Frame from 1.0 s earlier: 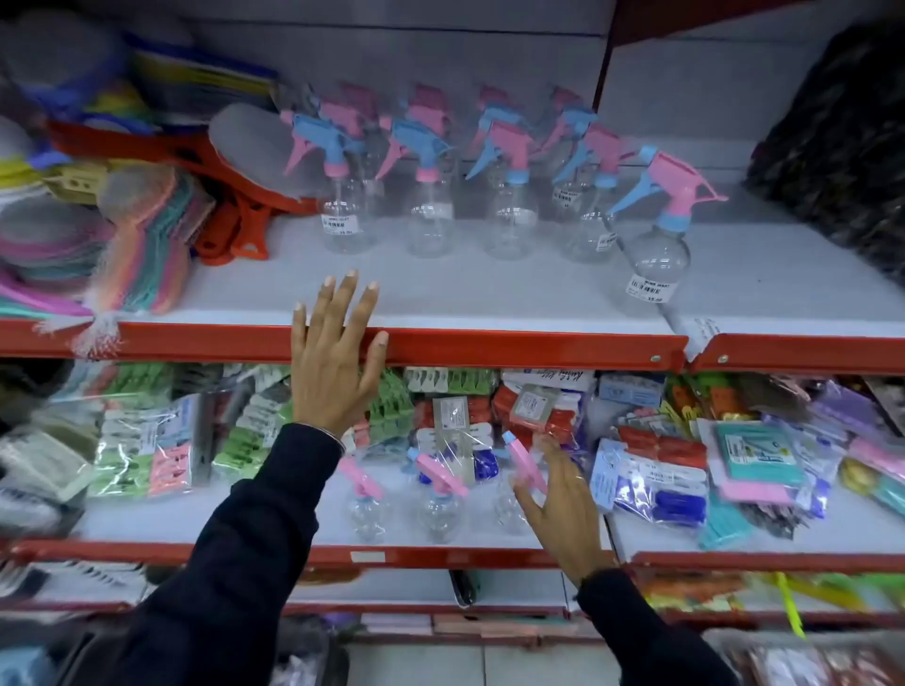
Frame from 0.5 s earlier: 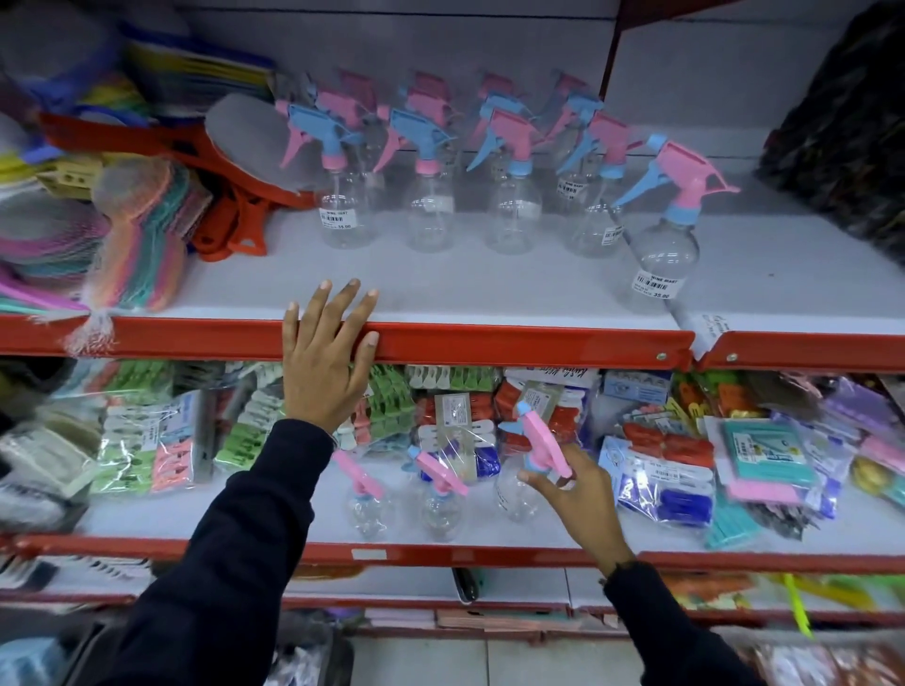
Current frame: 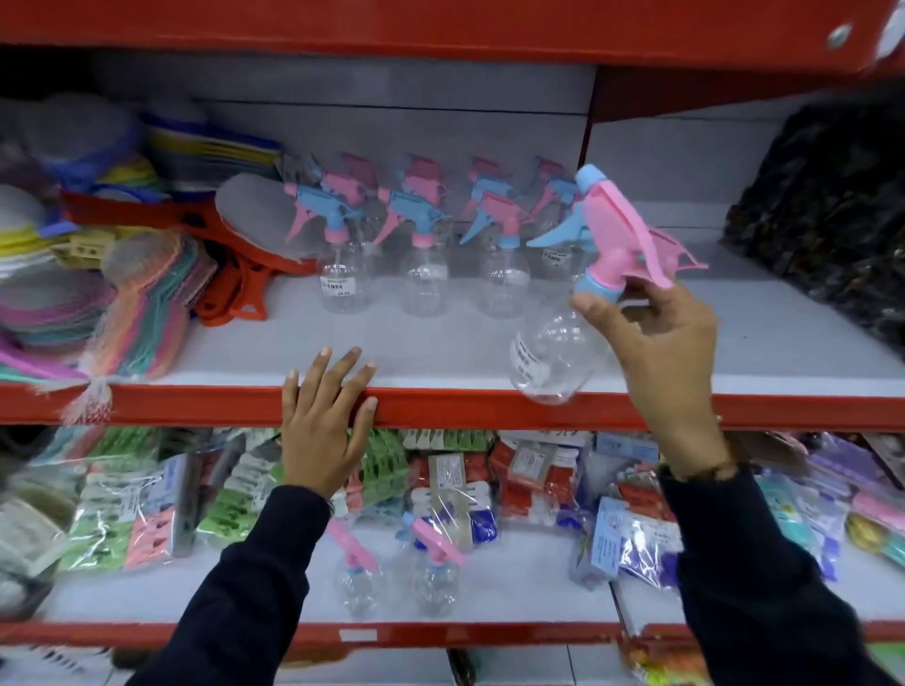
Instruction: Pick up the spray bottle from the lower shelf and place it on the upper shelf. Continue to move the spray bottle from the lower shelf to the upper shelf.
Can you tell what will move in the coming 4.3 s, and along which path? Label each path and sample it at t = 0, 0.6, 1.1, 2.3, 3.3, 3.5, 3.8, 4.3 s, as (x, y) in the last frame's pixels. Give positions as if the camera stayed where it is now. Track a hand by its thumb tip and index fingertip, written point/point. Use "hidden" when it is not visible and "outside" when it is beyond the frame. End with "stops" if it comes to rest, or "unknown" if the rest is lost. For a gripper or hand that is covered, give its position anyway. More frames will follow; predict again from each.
clear spray bottle with pink head: (583, 300) (511, 295) stops
clear spray bottle with pink head: (437, 567) (437, 567) (437, 567) (423, 325) (408, 295) stops
clear spray bottle with pink head: (356, 570) (356, 570) (356, 570) (356, 570) (356, 570) (356, 570) (356, 570) (341, 505)
left hand: (369, 390)/(369, 365) (370, 388)/(367, 368) (345, 395)/(344, 355) (300, 391)/(301, 352) (297, 395)/(299, 355) (250, 394)/(248, 355) (239, 399)/(240, 356) (239, 399)/(240, 357)
right hand: (577, 294)/(593, 276) (504, 287)/(519, 275) (520, 350)/(541, 320) (416, 320)/(447, 294) (401, 290)/(430, 270) (364, 414)/(379, 390) (326, 574)/(362, 525) (323, 515)/(332, 486)

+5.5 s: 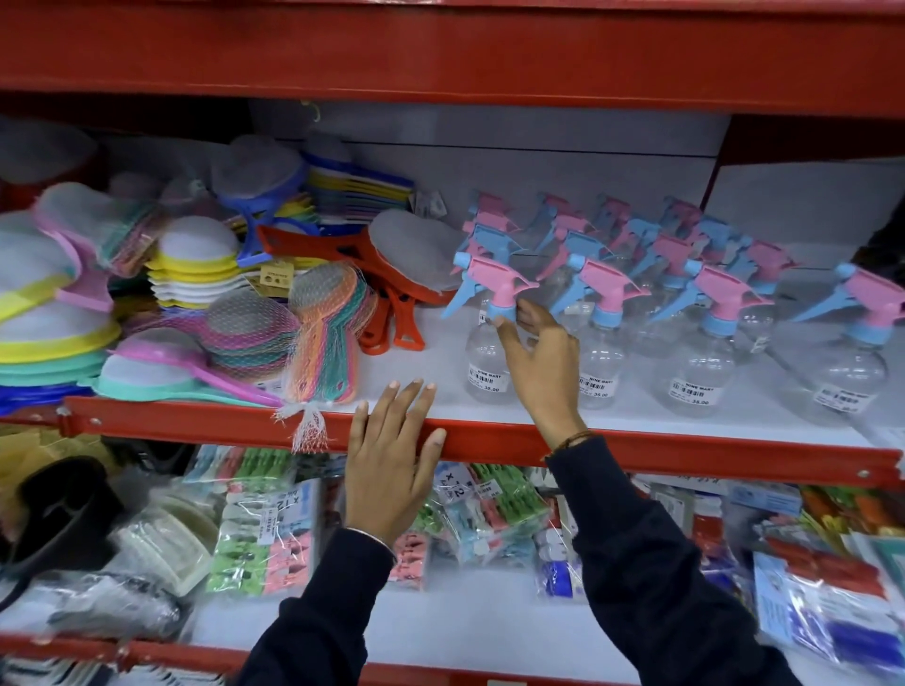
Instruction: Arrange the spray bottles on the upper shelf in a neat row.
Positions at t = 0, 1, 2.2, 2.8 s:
left hand: (438, 425)/(432, 385) (579, 375)/(568, 331) (696, 402)/(649, 348) (858, 403)/(797, 343)
right hand: (499, 318)/(508, 303) (646, 353)/(642, 330) (768, 350)/(734, 374) outside/(872, 355)

